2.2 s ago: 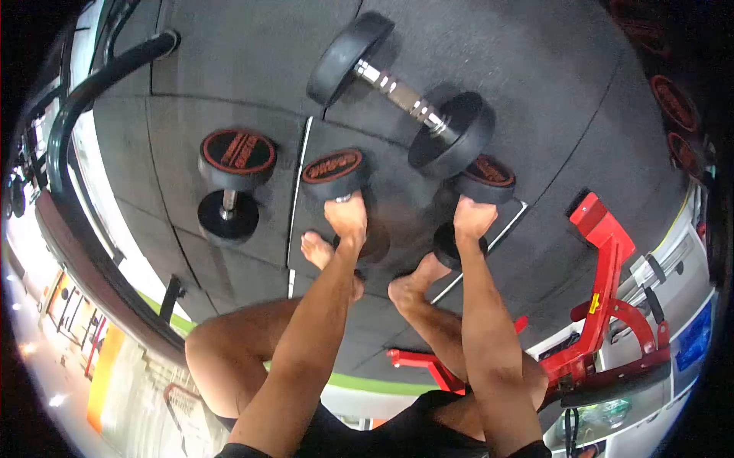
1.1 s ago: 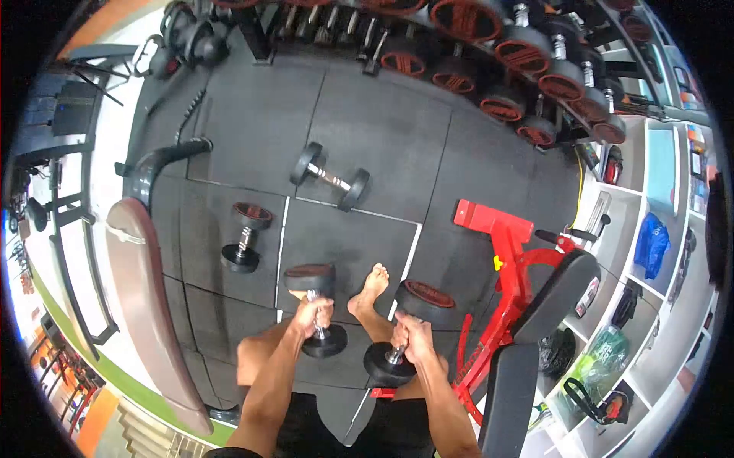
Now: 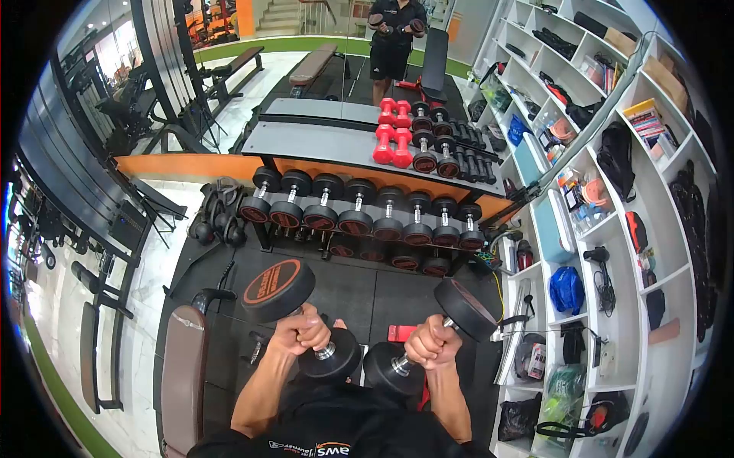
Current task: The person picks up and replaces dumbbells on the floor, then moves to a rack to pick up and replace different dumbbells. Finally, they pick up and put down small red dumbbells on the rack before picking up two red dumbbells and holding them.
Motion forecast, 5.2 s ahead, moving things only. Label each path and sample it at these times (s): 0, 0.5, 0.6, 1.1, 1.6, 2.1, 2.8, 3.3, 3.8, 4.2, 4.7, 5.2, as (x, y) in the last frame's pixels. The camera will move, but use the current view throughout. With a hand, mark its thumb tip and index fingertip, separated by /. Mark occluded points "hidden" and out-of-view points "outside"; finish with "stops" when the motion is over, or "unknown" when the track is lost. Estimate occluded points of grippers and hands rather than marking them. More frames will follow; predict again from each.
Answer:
black 5 kg dumbbell: (305, 326) (318, 227) (319, 210) (346, 152) (330, 137) (299, 119) (283, 134) (279, 153) (279, 159) (281, 161) (301, 133) (326, 125)
black 5 kg dumbbell: (431, 341) (428, 226) (428, 212) (433, 154) (410, 133) (374, 131) (361, 120) (362, 129) (362, 134) stops
left hand: (310, 319)/(299, 329) (327, 219)/(314, 228) (328, 203)/(315, 212) (353, 147)/(345, 155) (334, 131)/(329, 143) (304, 114)/(298, 124) (287, 129)/(284, 137) (280, 151)/(278, 156) (281, 158)/(280, 162) (283, 160)/(282, 162) (307, 132)/(305, 133) (333, 124)/(329, 124)
right hand: (441, 328)/(444, 342) (426, 215)/(429, 227) (426, 201)/(427, 212) (426, 152)/(428, 156) (398, 126)/(399, 128) (369, 128)/(370, 127) (354, 115)/(357, 117) (355, 124)/(359, 126) (356, 131)/(360, 131) stops

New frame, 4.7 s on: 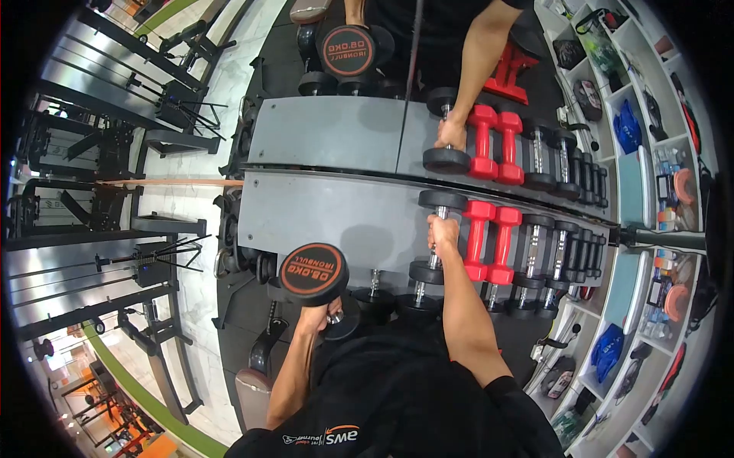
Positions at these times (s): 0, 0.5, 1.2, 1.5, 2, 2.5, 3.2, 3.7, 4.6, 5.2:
black 5 kg dumbbell: (326, 301) (367, 261) (385, 233) (385, 231) stops
left hand: (335, 288)/(332, 300) (384, 251)/(376, 258) (403, 222)/(396, 227) (403, 222)/(396, 226) (400, 217)/(394, 227) (396, 216)/(391, 227) (392, 216)/(391, 226) (393, 217)/(387, 222) (394, 218)/(389, 223) (401, 246)/(378, 226)
right hand: (429, 219)/(432, 227) (431, 217)/(431, 226) (432, 216)/(433, 226) (431, 217)/(432, 227) (430, 216)/(431, 226) (430, 217)/(432, 225) (423, 225)/(429, 232) (424, 227)/(429, 232) (424, 262)/(430, 257) (427, 264)/(431, 261)

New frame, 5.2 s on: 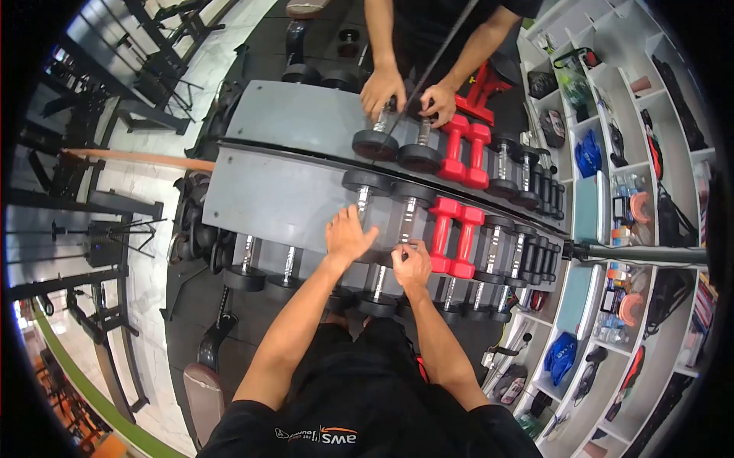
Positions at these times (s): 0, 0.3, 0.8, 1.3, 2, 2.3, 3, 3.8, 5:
left hand: (374, 229)/(352, 209) (366, 280)/(345, 246) (345, 350)/(314, 335) (350, 409)/(321, 408) (357, 454)/(334, 457) outside outside outside outside
right hand: (396, 250)/(399, 249) (395, 249)/(400, 248) (383, 299)/(388, 265) (374, 363)/(366, 337) (357, 428)/(334, 418) (357, 446)/(334, 440) outside/(286, 456) outside/(270, 449) outside

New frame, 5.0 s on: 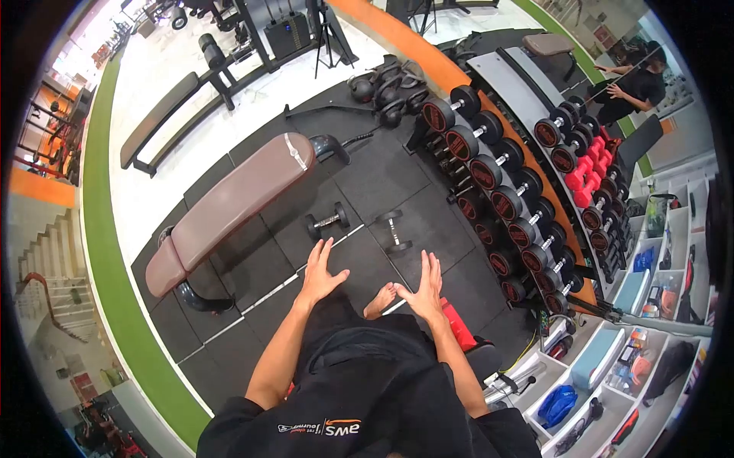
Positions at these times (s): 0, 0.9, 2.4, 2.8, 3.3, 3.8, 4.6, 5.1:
left hand: (347, 274)/(330, 238) (307, 247)/(298, 212) (317, 228)/(311, 195) (333, 228)/(328, 206) (332, 228)/(332, 213) (331, 224)/(329, 222) (332, 223)/(327, 221) (334, 228)/(329, 229)
right hand: (396, 287)/(426, 252) (352, 270)/(385, 239) (366, 229)/(398, 208) (367, 228)/(392, 218) (376, 232)/(395, 222) (387, 232)/(394, 232) (387, 228)/(389, 226) (384, 232)/(388, 234)

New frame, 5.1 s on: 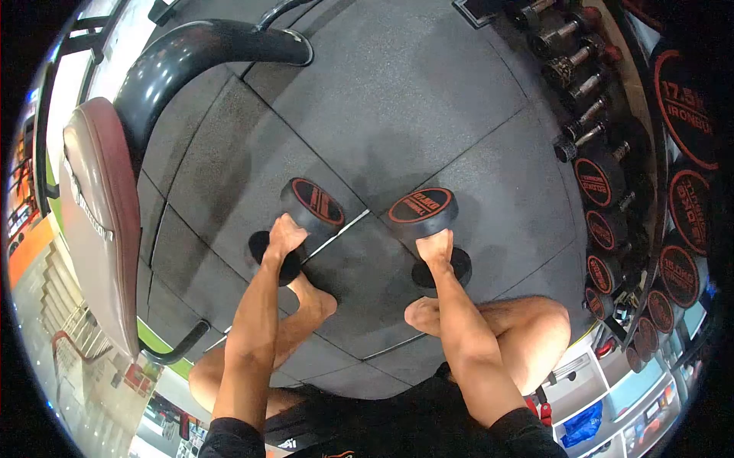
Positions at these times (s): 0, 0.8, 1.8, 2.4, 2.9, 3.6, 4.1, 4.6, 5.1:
black 7.5 kg dumbbell: (294, 232) (342, 309) outside hidden hidden hidden hidden hidden hidden
black 7.5 kg dumbbell: (432, 242) (431, 240) outside hidden hidden hidden hidden hidden hidden
left hand: (304, 230)/(296, 228) (360, 292)/(346, 303) outside unknown
right hand: (419, 232)/(426, 232) (419, 233)/(425, 232) outside unknown

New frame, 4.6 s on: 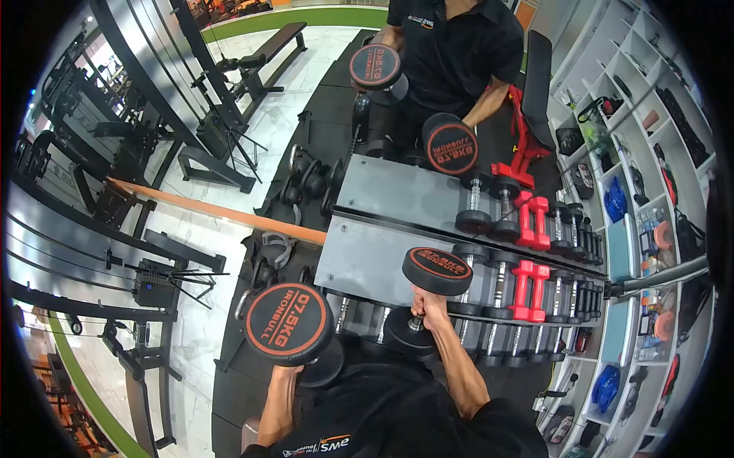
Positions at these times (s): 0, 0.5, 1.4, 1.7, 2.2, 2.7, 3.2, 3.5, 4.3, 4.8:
black 7.5 kg dumbbell: (302, 341) (294, 333) (312, 314) (328, 300) (360, 274) (374, 254) stops
black 7.5 kg dumbbell: (423, 301) (424, 275) (425, 269) stops
left hand: (298, 336)/(297, 333) (297, 327)/(295, 334) (319, 305)/(317, 311) (339, 290)/(334, 299) (373, 268)/(364, 269) (388, 251)/(378, 250) (388, 249)/(380, 251) (388, 240)/(381, 247) (381, 241)/(376, 248) (381, 242)/(377, 250)
right hand: (413, 286)/(424, 299) (415, 261)/(422, 268) (415, 257)/(424, 262) (417, 256)/(423, 261) (418, 257)/(422, 261) (418, 258)/(421, 262) (418, 256)/(419, 263) (418, 257)/(420, 262) stops

